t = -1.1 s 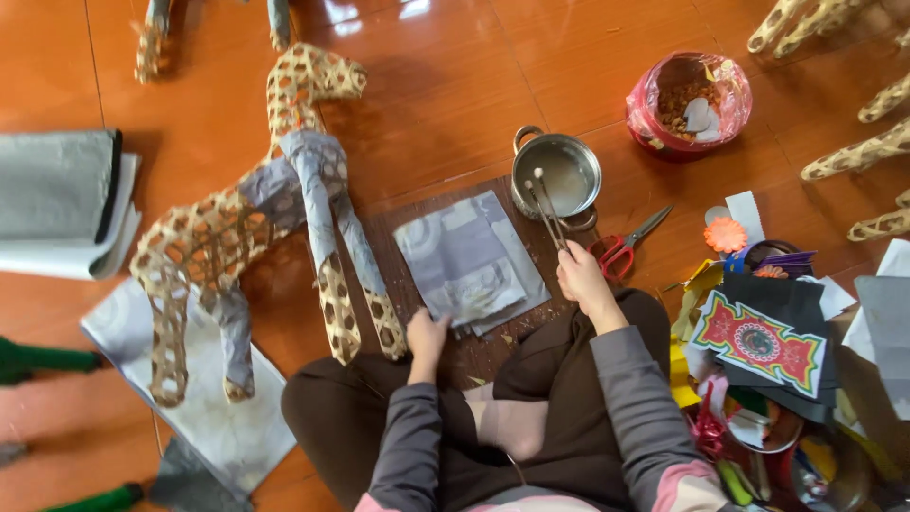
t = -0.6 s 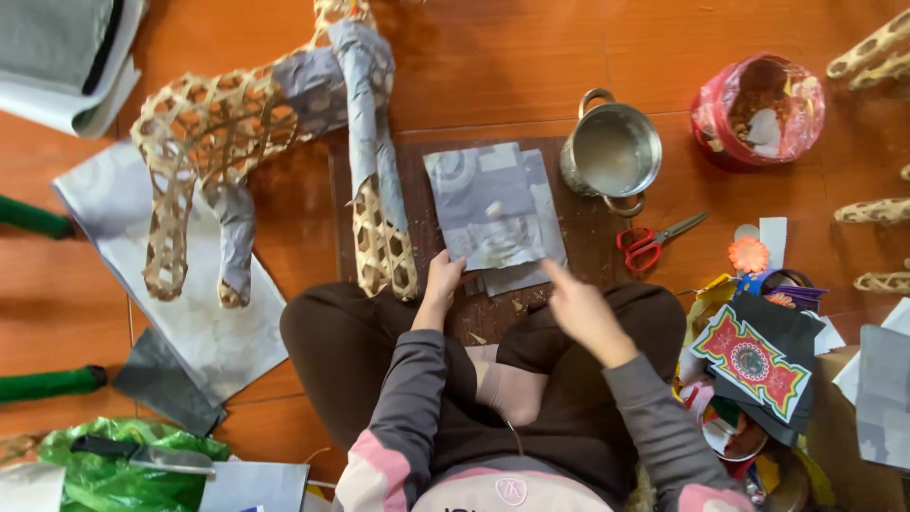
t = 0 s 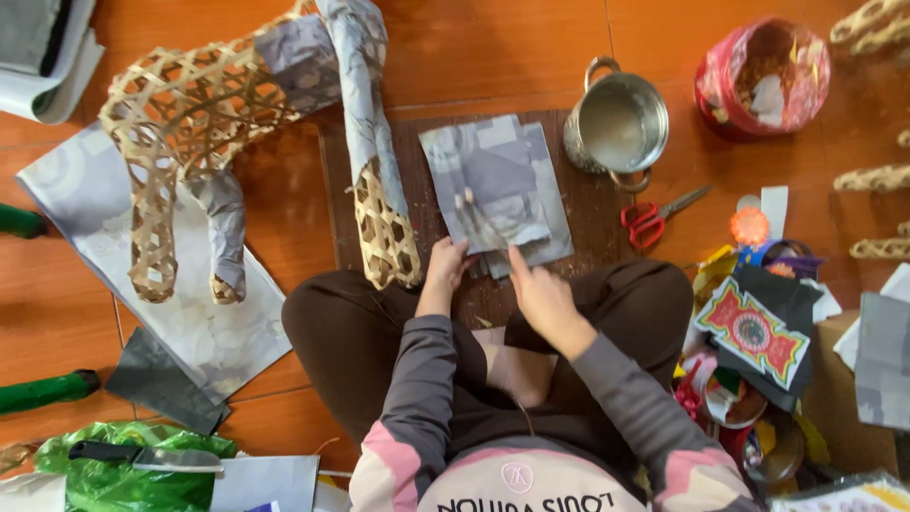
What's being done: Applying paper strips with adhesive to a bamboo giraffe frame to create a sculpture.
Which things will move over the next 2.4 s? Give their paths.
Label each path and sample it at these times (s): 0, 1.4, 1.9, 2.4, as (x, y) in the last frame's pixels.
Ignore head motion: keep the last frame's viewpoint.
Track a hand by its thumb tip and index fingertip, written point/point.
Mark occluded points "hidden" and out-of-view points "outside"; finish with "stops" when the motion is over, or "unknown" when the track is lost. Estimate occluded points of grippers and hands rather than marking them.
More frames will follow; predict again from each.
pair of wooden glue sticks: (489, 228) (619, 187) (545, 174) (540, 190)
grey patterned paper sheet: (483, 183) (503, 189) (492, 185) (491, 186)
right hand: (511, 274)/(509, 245) (620, 231)/(620, 214) (556, 233)/(559, 207) (554, 241)/(543, 201)

